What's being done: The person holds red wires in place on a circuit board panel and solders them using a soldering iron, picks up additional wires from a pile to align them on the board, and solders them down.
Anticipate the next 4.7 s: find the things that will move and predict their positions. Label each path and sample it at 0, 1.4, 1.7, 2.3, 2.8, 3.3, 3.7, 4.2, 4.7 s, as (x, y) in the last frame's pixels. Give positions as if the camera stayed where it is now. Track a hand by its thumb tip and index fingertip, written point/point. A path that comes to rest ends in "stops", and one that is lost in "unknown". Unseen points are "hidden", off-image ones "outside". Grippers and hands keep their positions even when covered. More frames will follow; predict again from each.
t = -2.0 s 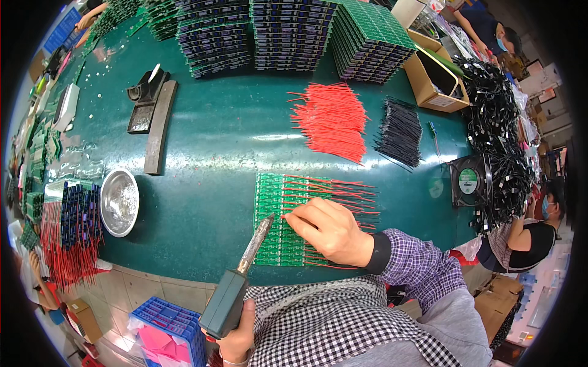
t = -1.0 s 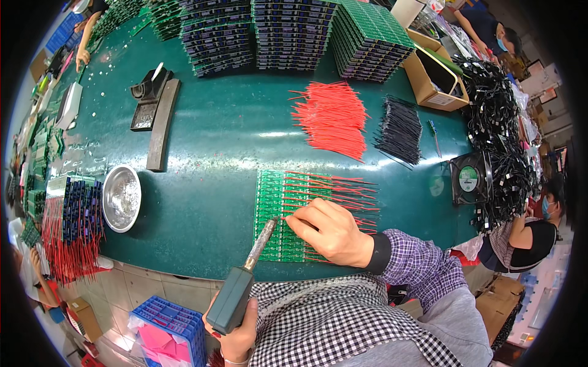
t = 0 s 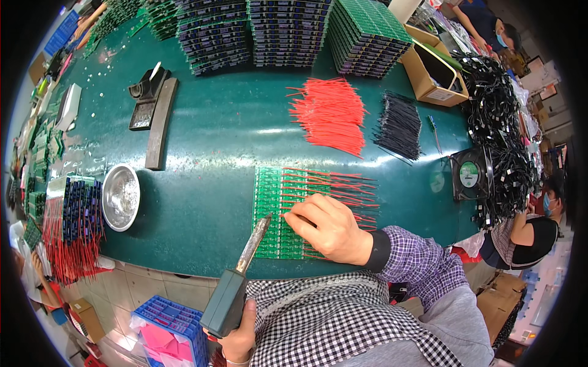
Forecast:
soldering gun with dark green handle: (231, 285) (228, 292) (222, 291) (216, 280) (216, 278) (218, 278) (215, 282) (221, 291) (238, 296)
small bunch of red wires: hidden hidden hidden hidden (327, 127) (311, 142) (311, 149) (284, 226) (285, 230)
left hand: (249, 304)/(232, 291) (246, 306)/(226, 295) (243, 306)/(221, 294) (242, 295)/(221, 280) (241, 292)/(220, 278) (238, 297)/(214, 284) (240, 300)/(213, 286) (240, 311)/(211, 296) (249, 315)/(230, 304)
right hand: (301, 230)/(290, 215) (301, 235)/(290, 220) (311, 221)/(303, 209) (325, 137)/(327, 132) (333, 132)/(331, 127) (327, 162)/(327, 158) (327, 168)/(327, 161) (302, 241)/(292, 227) (301, 243)/(289, 230)

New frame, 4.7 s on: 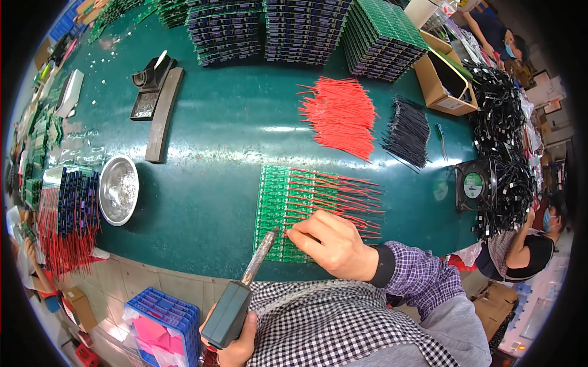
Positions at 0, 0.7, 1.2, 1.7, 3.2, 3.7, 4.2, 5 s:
left hand: (246, 315)/(227, 304) (249, 314)/(235, 307) (250, 317)/(233, 307) (244, 318)/(224, 307) (245, 320)/(231, 314) (251, 316)/(239, 311) (243, 320)/(225, 311) (245, 321)/(228, 311)

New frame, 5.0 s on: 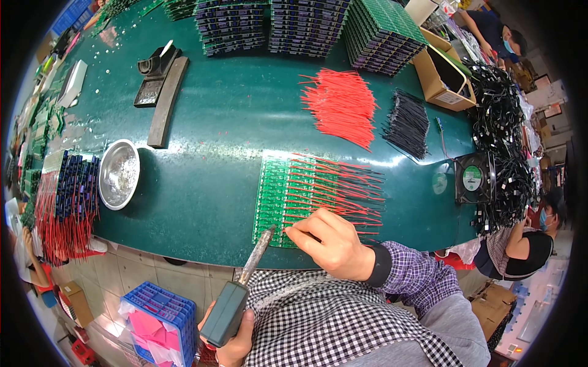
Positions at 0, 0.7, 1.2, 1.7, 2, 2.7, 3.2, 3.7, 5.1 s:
small bunch of red wires: (288, 229) (287, 230) (287, 230) (287, 237) (287, 236) (287, 236) (288, 243) (287, 242) hidden
left hand: (243, 313)/(225, 302) (250, 312)/(235, 303) (240, 315)/(222, 306) (242, 317)/(224, 307) (249, 316)/(234, 307) (239, 317)/(222, 309) (240, 319)/(222, 310) (251, 319)/(237, 310) (246, 307)/(222, 292)

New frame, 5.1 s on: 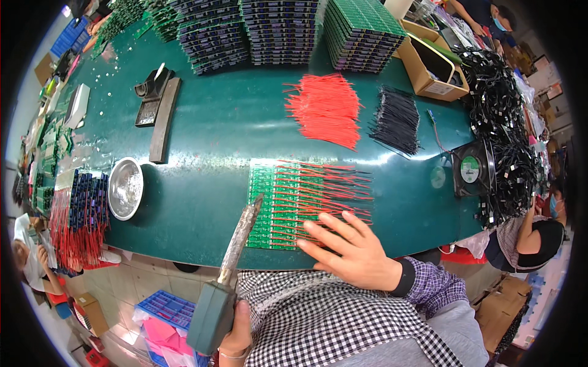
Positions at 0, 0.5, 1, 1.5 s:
soldering gun with dark green handle: (221, 292) (198, 280) (171, 264) (141, 243)
left hand: (243, 306)/(219, 291) (149, 282)/(128, 268) unknown
right hand: (319, 266)/(304, 240) (350, 225)/(350, 197) (399, 138)/(401, 135) (394, 139)/(398, 138)

